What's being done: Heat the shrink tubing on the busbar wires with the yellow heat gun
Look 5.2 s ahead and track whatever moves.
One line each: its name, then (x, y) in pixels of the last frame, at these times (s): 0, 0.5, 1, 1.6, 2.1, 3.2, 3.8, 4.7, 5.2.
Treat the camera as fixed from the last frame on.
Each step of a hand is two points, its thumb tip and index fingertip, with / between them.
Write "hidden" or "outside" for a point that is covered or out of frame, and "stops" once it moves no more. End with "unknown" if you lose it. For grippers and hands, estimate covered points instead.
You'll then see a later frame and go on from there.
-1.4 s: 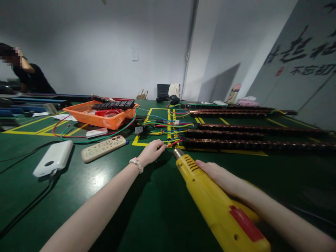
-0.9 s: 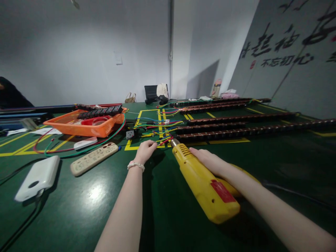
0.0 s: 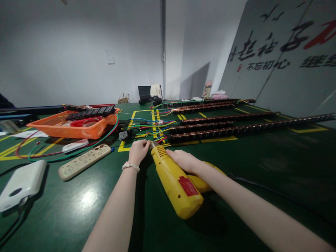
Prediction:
yellow heat gun: (175, 182) (189, 174) (182, 176) (175, 178) (175, 179) (188, 171) (174, 178) (185, 171) (186, 170)
right hand: (167, 151)/(167, 156) (181, 143)/(181, 155) unknown

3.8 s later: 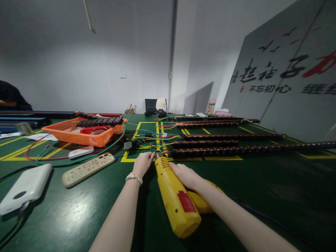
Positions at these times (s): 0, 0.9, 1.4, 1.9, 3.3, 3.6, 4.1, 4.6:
yellow heat gun: (175, 197) (187, 190) (188, 189) (188, 189) (184, 193) (189, 189) (190, 189) (175, 198)
right hand: (169, 163)/(169, 169) (182, 162)/(181, 166) (184, 166)/(180, 161) (183, 162)/(180, 162) (179, 162)/(178, 167) (183, 159)/(183, 169) (184, 164)/(182, 163) (171, 170)/(168, 167)

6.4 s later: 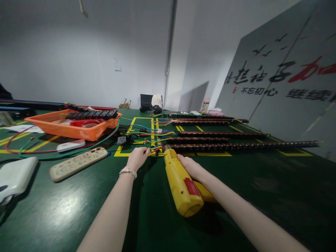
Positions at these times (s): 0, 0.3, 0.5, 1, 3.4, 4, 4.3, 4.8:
yellow heat gun: hidden hidden (170, 189) (167, 192) hidden (171, 190) (172, 190) (182, 182)

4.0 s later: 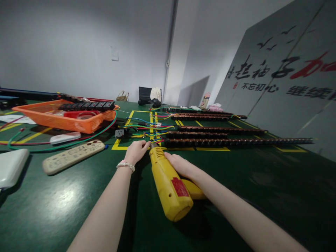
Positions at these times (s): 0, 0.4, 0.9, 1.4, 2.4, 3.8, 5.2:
yellow heat gun: (170, 183) (170, 183) (181, 176) (175, 179) (173, 178) (168, 183) (180, 176)
right hand: (164, 154)/(162, 157) (164, 153)/(162, 158) (176, 148)/(172, 155) (171, 153)/(168, 153) (171, 148)/(170, 157) (167, 153)/(164, 157) (178, 147)/(175, 155)

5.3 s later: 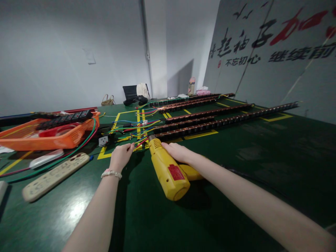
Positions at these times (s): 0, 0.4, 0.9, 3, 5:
yellow heat gun: (169, 170) (163, 173) (155, 179) (169, 169) hidden
right hand: (161, 142)/(163, 150) (156, 146)/(157, 150) (145, 150)/(149, 157) (156, 146)/(156, 152) unknown

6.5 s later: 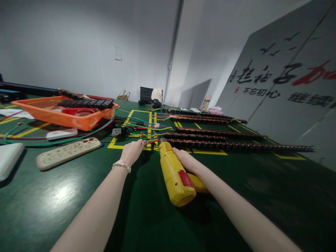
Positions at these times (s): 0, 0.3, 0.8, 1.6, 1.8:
yellow heat gun: (176, 174) (176, 175) (168, 174) (158, 177) (158, 177)
right hand: (171, 147)/(169, 157) (171, 150)/(169, 155) (164, 148)/(162, 152) (156, 147)/(155, 156) (157, 147)/(156, 157)

